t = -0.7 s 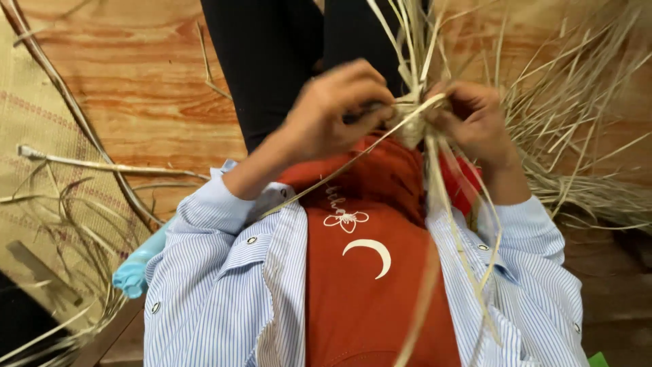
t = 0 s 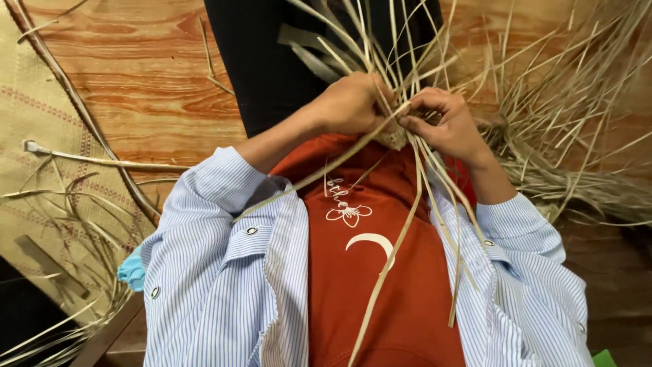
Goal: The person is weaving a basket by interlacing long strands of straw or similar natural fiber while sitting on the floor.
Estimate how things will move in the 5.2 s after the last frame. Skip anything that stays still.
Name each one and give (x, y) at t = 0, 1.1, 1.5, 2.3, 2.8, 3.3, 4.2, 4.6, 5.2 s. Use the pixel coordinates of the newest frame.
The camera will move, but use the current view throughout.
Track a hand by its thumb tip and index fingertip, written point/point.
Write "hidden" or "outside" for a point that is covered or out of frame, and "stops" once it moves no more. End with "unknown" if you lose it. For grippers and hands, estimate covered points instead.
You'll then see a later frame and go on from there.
small partly woven straw basket: (394, 127) (394, 122) (391, 126) (385, 123) (393, 127) (388, 128) outside outside (390, 96)
left hand: (392, 126)/(391, 120) (394, 140)/(391, 139) (390, 123)/(384, 115) (382, 143)/(384, 138) (392, 119)/(399, 115) (377, 117)/(390, 114) outside outside (391, 87)/(393, 88)
right hand: (401, 123)/(405, 118) (398, 131)/(398, 128) (390, 133)/(393, 120) (390, 122)/(396, 119) (388, 123)/(396, 128) (400, 134)/(400, 130) (496, 49)/(542, 37) (366, 2)/outside (461, 84)/(464, 70)

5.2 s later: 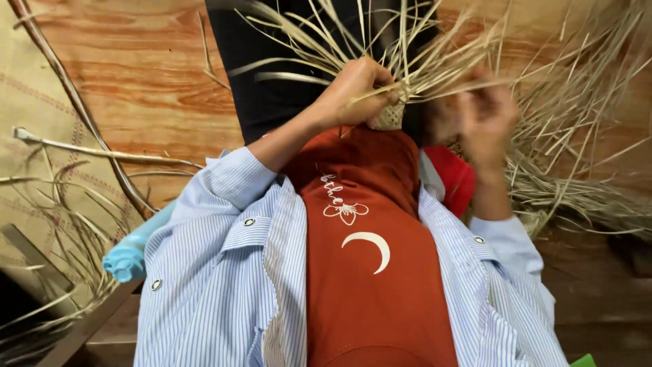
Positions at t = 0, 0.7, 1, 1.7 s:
small partly woven straw basket: (389, 108) (386, 111) (385, 123) (386, 129)
left hand: (390, 99)/(392, 101) (386, 107)/(381, 113) (384, 116)/(374, 117) (381, 122)/(382, 118)
right hand: (456, 101)/(459, 87) (509, 140)/(534, 144) (440, 191)/(443, 177) (419, 103)/(418, 99)

